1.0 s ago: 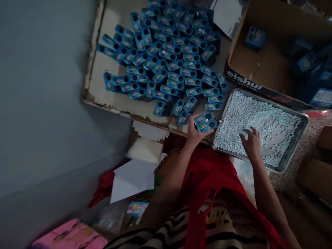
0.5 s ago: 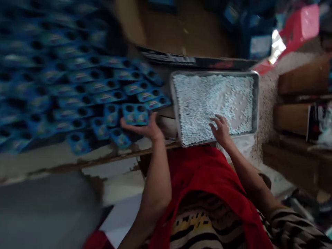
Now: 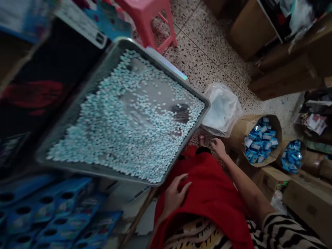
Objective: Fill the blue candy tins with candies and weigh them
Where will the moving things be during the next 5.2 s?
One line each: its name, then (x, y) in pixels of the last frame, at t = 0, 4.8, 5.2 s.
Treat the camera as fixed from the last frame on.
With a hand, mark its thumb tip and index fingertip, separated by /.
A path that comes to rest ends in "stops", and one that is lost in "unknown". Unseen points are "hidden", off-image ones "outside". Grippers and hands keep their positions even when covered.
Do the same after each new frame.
left hand: (188, 183)/(186, 176) (156, 193)/(156, 189) (148, 211)/(151, 206)
right hand: (211, 144)/(210, 142) (208, 141)/(210, 135) (156, 165)/(150, 164)

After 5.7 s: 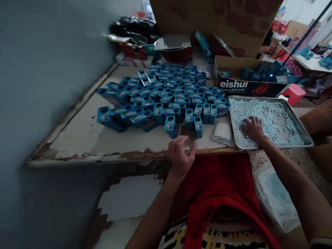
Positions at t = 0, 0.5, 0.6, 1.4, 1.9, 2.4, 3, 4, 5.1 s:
blue candy tin: (198, 126) (194, 127) (193, 128) (194, 128) (193, 128) (193, 128) (193, 128) (214, 120) (220, 126)
left hand: (197, 144)/(189, 137) (196, 132)/(190, 126) (195, 134)/(188, 126) (197, 135)/(188, 130) (196, 134)/(187, 130) (196, 135)/(187, 131) (195, 135)/(187, 130) (216, 126)/(207, 121) (219, 135)/(212, 122)
right hand: (244, 126)/(245, 122) (228, 136)/(226, 133) (220, 141)/(217, 136) (218, 145)/(218, 121) (218, 141)/(214, 124) (205, 123)/(196, 113) (204, 121)/(199, 108) (240, 132)/(240, 130) (250, 120)/(250, 121)

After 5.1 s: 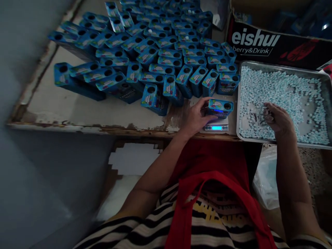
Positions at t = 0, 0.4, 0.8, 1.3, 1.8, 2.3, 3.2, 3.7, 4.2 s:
blue candy tin: (220, 108) (220, 109) (220, 109) (220, 109) (220, 109) (220, 109) (218, 107) (211, 108) (236, 105)
left hand: (218, 118)/(212, 100) (200, 119)/(193, 104) (202, 118)/(195, 101) (208, 114)/(199, 94) (213, 114)/(206, 95) (206, 112)/(199, 94) (217, 113)/(217, 101) (208, 106)/(215, 96) (232, 109)/(244, 100)
right hand: (266, 104)/(265, 105) (267, 106)/(269, 103) (260, 102)/(264, 101) (244, 92)/(252, 94) (227, 109)/(226, 103) (251, 94)/(261, 99) (238, 79)/(240, 78) (241, 90)/(242, 88) (246, 113)/(248, 104)

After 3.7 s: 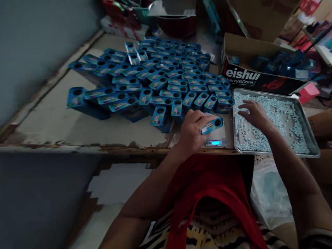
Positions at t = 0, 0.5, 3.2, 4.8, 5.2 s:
blue candy tin: (212, 126) (233, 123) outside (62, 135) (62, 135)
blue candy tin: (83, 101) (83, 101) (74, 101) (213, 126) (213, 126)
left hand: (209, 124)/(216, 116) (229, 126)/(238, 118) outside (144, 142)/(144, 136) (174, 144)/(179, 138)
right hand: (235, 111)/(236, 109) (241, 129)/(242, 122) (78, 94)/(76, 95) (237, 141)/(239, 119) (238, 122)/(239, 119)

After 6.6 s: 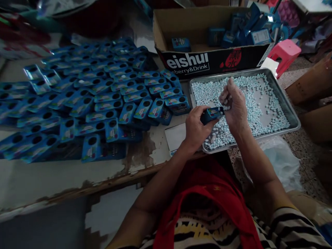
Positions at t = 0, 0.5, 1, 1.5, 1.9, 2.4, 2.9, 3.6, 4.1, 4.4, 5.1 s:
blue candy tin: (213, 114) (193, 116) (169, 134) (168, 133) (168, 133) (191, 116) (169, 122) (175, 132) (175, 132) (185, 130) (170, 130)
handful of pale blue candies: (226, 104) (243, 103) hidden hidden hidden hidden hidden hidden hidden hidden hidden
left hand: (216, 119)/(211, 109) (198, 121)/(187, 112) (175, 142)/(160, 125) (143, 144)/(122, 134) (180, 140)/(155, 128) (203, 122)/(207, 122) (176, 127)/(163, 118) (171, 141)/(160, 127) (176, 141)/(155, 124) (182, 131)/(185, 125) (176, 134)/(163, 125)
right hand: (229, 72)/(219, 83) (243, 91)/(246, 96) (199, 116)/(207, 116) (208, 112)/(206, 103) (195, 105)/(199, 108) (206, 106)/(202, 116) (208, 104)/(202, 115) (195, 112)/(196, 108) (202, 108)/(205, 108) (200, 109)/(199, 116) (197, 123)/(195, 119)

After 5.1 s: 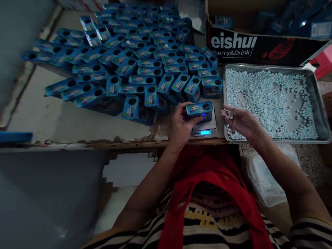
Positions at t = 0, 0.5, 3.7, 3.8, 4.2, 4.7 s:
blue candy tin: (200, 111) (26, 123) (26, 123) (26, 123) (26, 123) hidden
left hand: (204, 116)/(194, 105) (174, 122)/(164, 113) unknown
right hand: (227, 110)/(226, 106) (244, 107)/(244, 103) (250, 116)/(255, 109) (241, 113)/(244, 111) (212, 114)/(215, 112) (208, 107)/(207, 107)

